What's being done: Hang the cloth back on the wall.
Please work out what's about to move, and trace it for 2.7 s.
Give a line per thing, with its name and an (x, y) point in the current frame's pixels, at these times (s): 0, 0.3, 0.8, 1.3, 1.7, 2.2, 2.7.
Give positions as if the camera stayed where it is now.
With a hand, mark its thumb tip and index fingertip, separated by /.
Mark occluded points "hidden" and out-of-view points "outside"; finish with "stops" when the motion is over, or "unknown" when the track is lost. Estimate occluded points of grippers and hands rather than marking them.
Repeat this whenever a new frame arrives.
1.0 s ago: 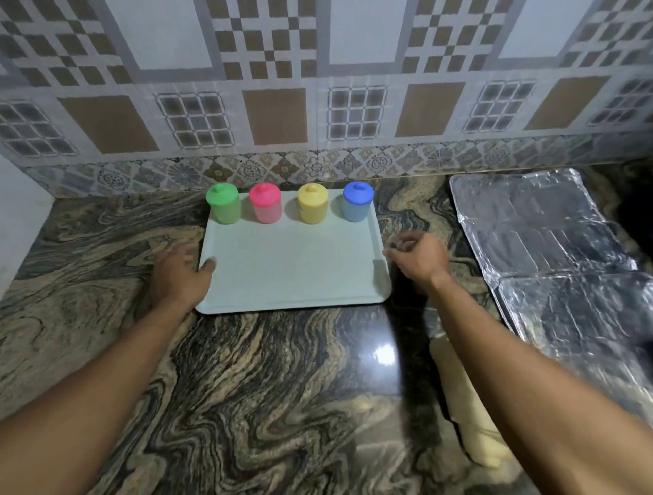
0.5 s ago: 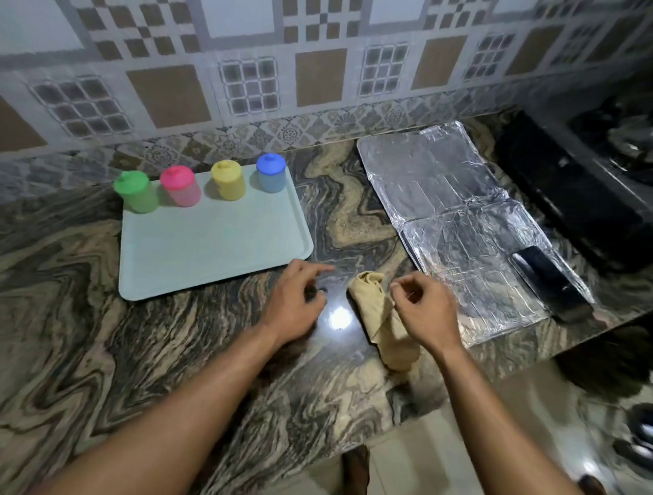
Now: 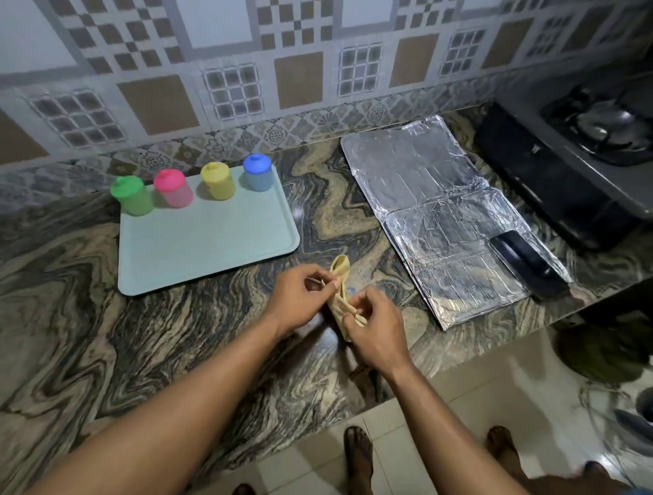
yellow cloth: (343, 301) (321, 326) (177, 307) outside outside hidden hidden
left hand: (333, 285)/(334, 284) (296, 289)/(301, 282) (103, 249)/(120, 229) outside unknown
right hand: (346, 317)/(353, 310) (322, 335)/(338, 296) (244, 262)/(257, 263) outside outside unknown

